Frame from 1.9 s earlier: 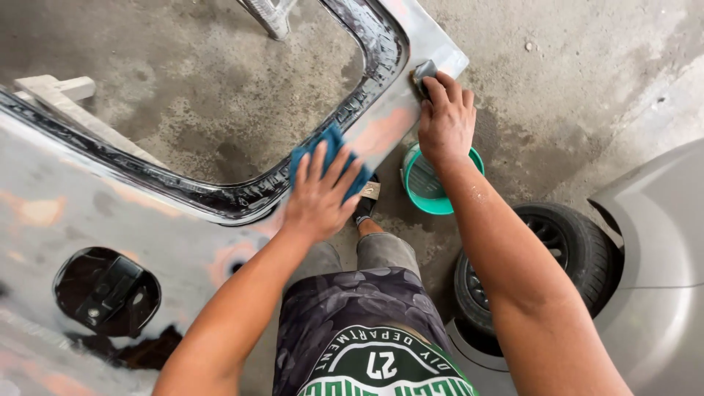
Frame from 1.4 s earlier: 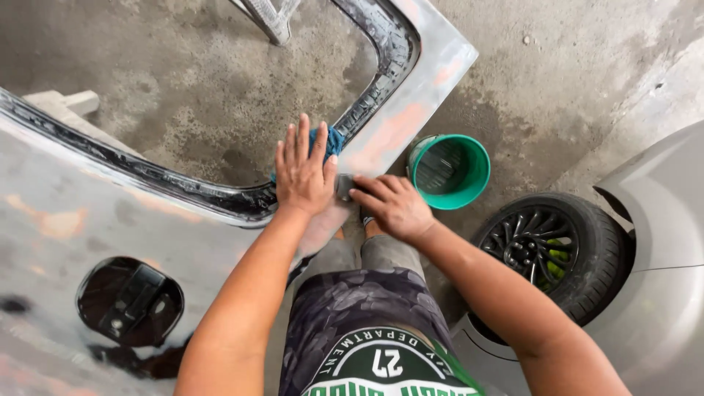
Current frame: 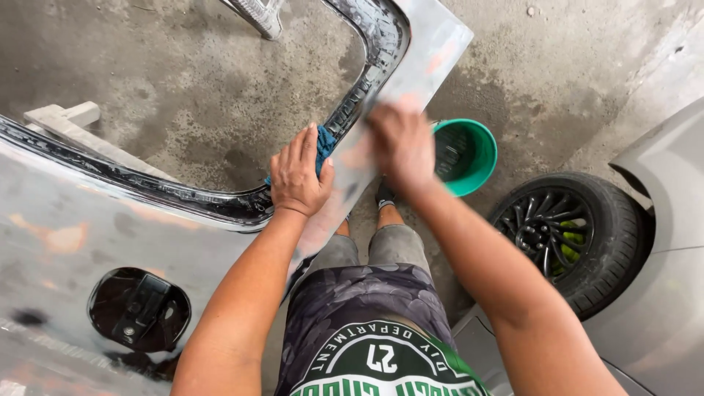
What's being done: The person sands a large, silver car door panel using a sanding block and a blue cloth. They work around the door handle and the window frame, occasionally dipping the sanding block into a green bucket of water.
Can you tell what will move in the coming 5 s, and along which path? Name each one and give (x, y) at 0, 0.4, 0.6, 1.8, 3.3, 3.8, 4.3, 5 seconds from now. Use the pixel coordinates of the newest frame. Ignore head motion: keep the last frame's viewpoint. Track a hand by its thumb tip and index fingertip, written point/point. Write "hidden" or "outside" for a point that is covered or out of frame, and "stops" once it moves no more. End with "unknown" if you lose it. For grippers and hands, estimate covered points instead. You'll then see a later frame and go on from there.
blue cloth: (321, 146) (321, 145) (319, 143) (306, 244) (467, 138) (479, 141) (388, 201) (261, 287)
short dark sanding block: (380, 119) (418, 67) (358, 142) (330, 233) (502, 145) (515, 146) (426, 203) (298, 282)
left hand: (327, 161)/(311, 122) (325, 163)/(309, 123) (321, 158)/(304, 127) (318, 267)/(304, 231) (427, 143)/(420, 85) (429, 138)/(429, 80) (360, 210)/(355, 159) (273, 288)/(258, 246)
right hand: (382, 137)/(372, 115) (420, 92)/(419, 71) (375, 161)/(364, 139) (332, 244)/(340, 227) (488, 154)/(500, 151) (500, 156)/(513, 153) (413, 211)/(427, 209) (287, 295)/(302, 286)

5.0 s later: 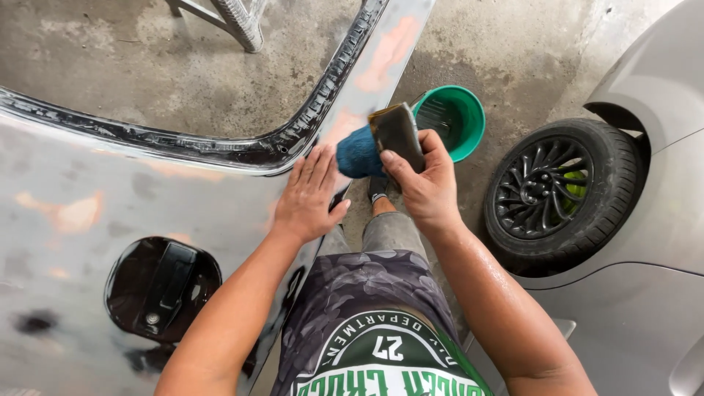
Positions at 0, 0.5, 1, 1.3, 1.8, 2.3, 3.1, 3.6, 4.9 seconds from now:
blue cloth: (359, 153) (394, 182) (448, 175) (457, 151) (487, 120) (470, 117) (458, 115) (449, 105) (447, 120)
short dark sanding block: (397, 137) (426, 159) (476, 180) (457, 146) (466, 164) hidden hidden hidden hidden
yellow sandpaper sheet: hidden hidden hidden hidden hidden (472, 132) (456, 117) (445, 120) (447, 132)
left hand: (346, 201)/(330, 152) (390, 195)/(389, 157) (438, 186)/(436, 173) (448, 167)/(446, 160) (472, 143)/(473, 142) (458, 137)/(457, 136) (448, 135)/(446, 136) (443, 129)/(441, 131) (439, 136)/(443, 138)
right hand: (387, 152)/(399, 145) (416, 174)/(425, 165) (475, 188)/(477, 183) (461, 158)/(461, 151) (475, 143)/(477, 139) (475, 141)/(478, 138) (459, 140)/(459, 135) (431, 133)/(436, 128) (455, 131)/(465, 125)

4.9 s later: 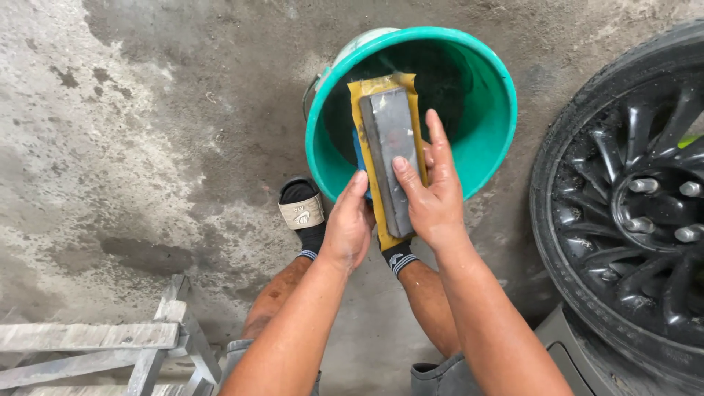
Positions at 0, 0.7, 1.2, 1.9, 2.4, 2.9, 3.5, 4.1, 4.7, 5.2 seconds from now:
blue cloth: (360, 160) (373, 174) (362, 208) outside outside outside hidden outside outside outside
long gray sanding block: (391, 160) (422, 97) (422, 157) (363, 352) outside outside outside outside outside outside
yellow sandpaper sheet: (385, 154) (411, 165) (430, 172) outside outside outside outside outside outside outside
left hand: (368, 176)/(386, 159) (378, 193)/(384, 179) (366, 239)/(368, 218) outside outside outside outside outside outside outside
right hand: (397, 161)/(427, 117) (411, 121)/(439, 88) (428, 158)/(426, 130) outside outside outside unknown

